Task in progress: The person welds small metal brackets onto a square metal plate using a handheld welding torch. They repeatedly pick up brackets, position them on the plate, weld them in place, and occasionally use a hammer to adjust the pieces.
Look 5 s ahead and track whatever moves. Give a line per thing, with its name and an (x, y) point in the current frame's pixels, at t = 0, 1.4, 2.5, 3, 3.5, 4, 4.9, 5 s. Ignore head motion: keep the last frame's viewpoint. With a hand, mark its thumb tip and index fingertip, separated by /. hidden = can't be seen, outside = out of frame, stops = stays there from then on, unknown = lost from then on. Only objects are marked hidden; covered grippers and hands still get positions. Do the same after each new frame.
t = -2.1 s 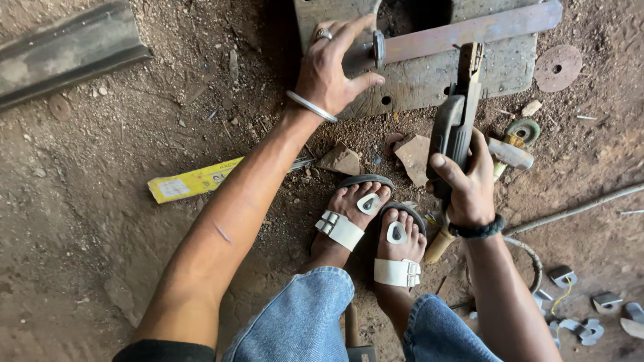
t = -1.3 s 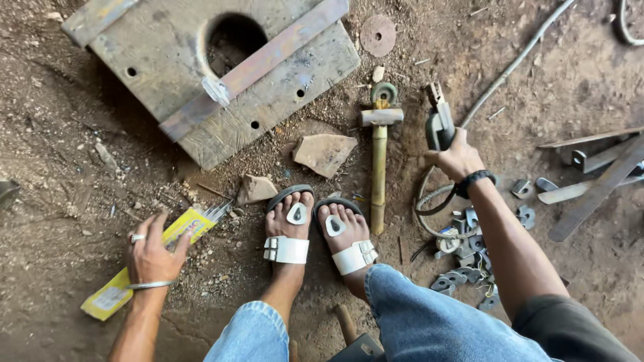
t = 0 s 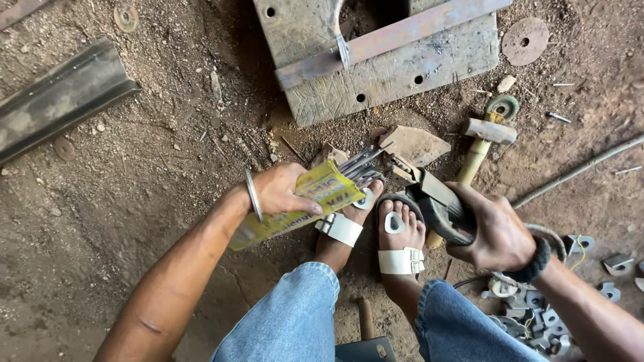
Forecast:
black welding electrode holder: (435, 199) (501, 192) hidden (564, 259) (548, 238) (489, 231) (357, 215) (357, 212)
yellow packet of welding rods: (297, 209) (261, 189) (164, 238) stops
thin welding rod: (366, 160) (388, 155) (577, 128) (551, 177) (557, 146) (480, 152) (324, 163) (327, 162)
grey welding cable: (551, 236) (485, 267) (429, 192) stops
left hand: (315, 215)/(313, 196) (274, 199)/(275, 182) outside outside outside outside outside outside
right hand: (455, 241)/(447, 182) (492, 252)/(500, 211) (446, 257)/(469, 243) (461, 295)/(486, 286) (424, 317)/(448, 308) (421, 332)/(458, 310) (359, 245)/(375, 221) (360, 242)/(377, 219)

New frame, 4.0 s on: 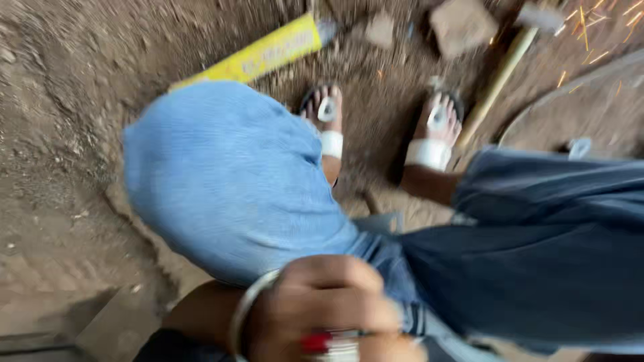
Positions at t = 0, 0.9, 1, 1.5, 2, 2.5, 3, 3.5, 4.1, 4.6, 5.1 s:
black welding electrode holder: (501, 174) (411, 123) (411, 121) (411, 114) (407, 123) (414, 112) (405, 120) (406, 118) stops
thin welding rod: (515, 97) (388, 61) (390, 62) (391, 55) (390, 13) (396, 0) (387, 7) (392, 6) stops
left hand: (401, 342)/(423, 335) (387, 285)/(388, 260) (384, 284)/(386, 262) (383, 291)/(387, 272) (385, 296)/(393, 289) (387, 300)/(393, 291) (386, 303)/(399, 294) (388, 296)/(395, 288) (389, 293)/(390, 288) (385, 295)/(385, 281) (382, 295)/(386, 281)
right hand: (437, 251)/(468, 237) (402, 157)/(436, 127) (403, 155)/(436, 127) (403, 154)/(436, 118) (396, 156)/(430, 122) (393, 157)/(435, 119) (394, 155)/(430, 118) (398, 153)/(430, 118) stops

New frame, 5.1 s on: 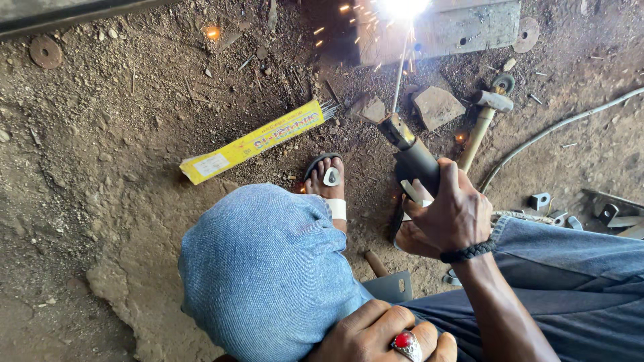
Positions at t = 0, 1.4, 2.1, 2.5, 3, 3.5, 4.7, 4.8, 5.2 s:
black welding electrode holder: (415, 159) (416, 158) (413, 160) (413, 160) (622, 251) (624, 209) (557, 189) stops
thin welding rod: (401, 64) (403, 63) (401, 64) (400, 67) (505, 74) (633, 83) (535, 89) stops
grey welding cable: (548, 131) (548, 131) (548, 131) (548, 131) (548, 131) (528, 243) (602, 221) (598, 221) (594, 221)
left hand: (431, 352)/(435, 338) (428, 344)/(434, 339) (431, 350)/(434, 340) (429, 349)/(434, 340) outside/(430, 349) outside/(455, 330) (450, 332)/(440, 285) (452, 331)/(445, 285) (442, 334)/(433, 289)
right hand: (408, 193)/(438, 161) (406, 196)/(439, 159) (407, 194)/(438, 159) (406, 196)/(437, 160) (471, 208)/(521, 180) (558, 235)/(605, 211) (526, 223)/(542, 185) stops

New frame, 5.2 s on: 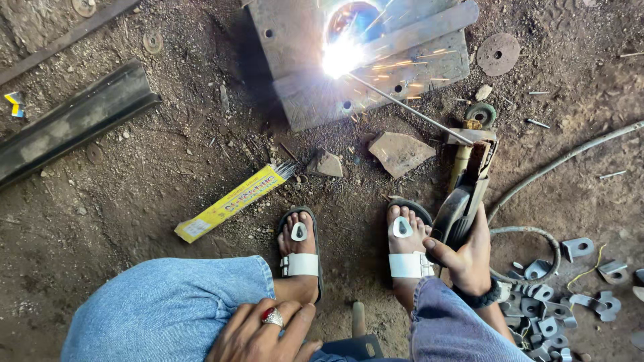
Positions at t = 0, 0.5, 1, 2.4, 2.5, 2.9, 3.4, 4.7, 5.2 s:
black welding electrode holder: (463, 203) (462, 203) (458, 205) (453, 208) (453, 207) (482, 207) (573, 267) (568, 253) (567, 228)
flat steel bar with small bracket: (377, 48) (377, 48) (377, 48) (377, 48) (377, 48) (377, 48) (435, 32) outside (386, 31)
thin welding rod: (410, 108) (408, 111) (409, 115) (404, 117) (406, 117) (442, 97) outside outside (569, 97)
grey welding cable: (528, 229) (527, 232) (526, 230) (523, 230) (523, 228) (536, 228) (516, 232) (486, 228) (486, 210)
left hand: (311, 351)/(307, 310) (314, 354)/(310, 311) (314, 356)/(310, 311) (312, 354)/(307, 312) (313, 354)/(307, 313) (322, 351)/(318, 319) (442, 55)/(436, 30) outside (320, 77)/(320, 66)
right hand: (427, 240)/(457, 194) (427, 241)/(453, 198) (421, 245)/(453, 200) (416, 246)/(447, 202) (416, 246)/(448, 203) (432, 239)/(476, 204) (506, 257)/(561, 255) (508, 246)/(572, 244) (488, 249)/(547, 233)

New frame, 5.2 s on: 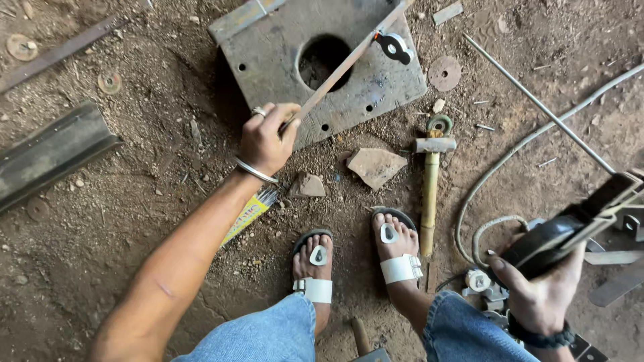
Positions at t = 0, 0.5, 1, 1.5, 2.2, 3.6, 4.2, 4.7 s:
black welding electrode holder: (569, 229) (508, 226) (511, 224) (510, 221) (508, 227) (338, 206) stops
flat steel bar with small bracket: (350, 60) (353, 61) (360, 57) (333, 67) (341, 90) (341, 84) stops
thin welding rod: (539, 105) (481, 102) (488, 97) (480, 98) (471, 100) (355, 114) stops
grey welding cable: (488, 224) (473, 205) (476, 205) (474, 203) (470, 205) (465, 218) (463, 222) (465, 224)
left hand: (298, 119)/(296, 109) (306, 128)/(296, 125) (317, 123)/(302, 133) (318, 154)/(309, 166) (364, 191)/(341, 186) (360, 229)/(340, 210) stops
right hand: (497, 262)/(550, 236) (452, 254)/(506, 220) (451, 257)/(510, 219) (450, 254)/(509, 214) (441, 259)/(499, 220) (337, 226)/(348, 220) (334, 229)/(344, 214) (337, 231)/(347, 219)

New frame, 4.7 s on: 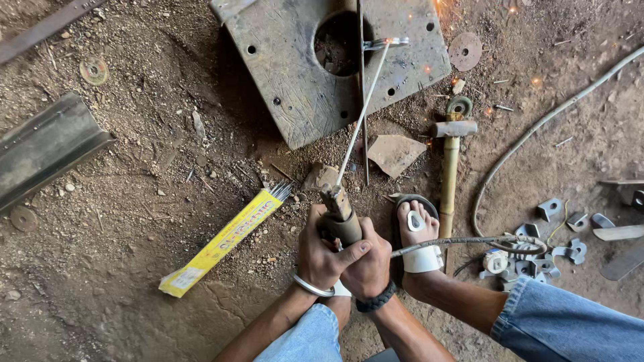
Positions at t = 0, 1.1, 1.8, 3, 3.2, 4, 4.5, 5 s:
thin welding rod: (363, 112) (363, 117) (360, 121) (360, 115) (357, 119) stops

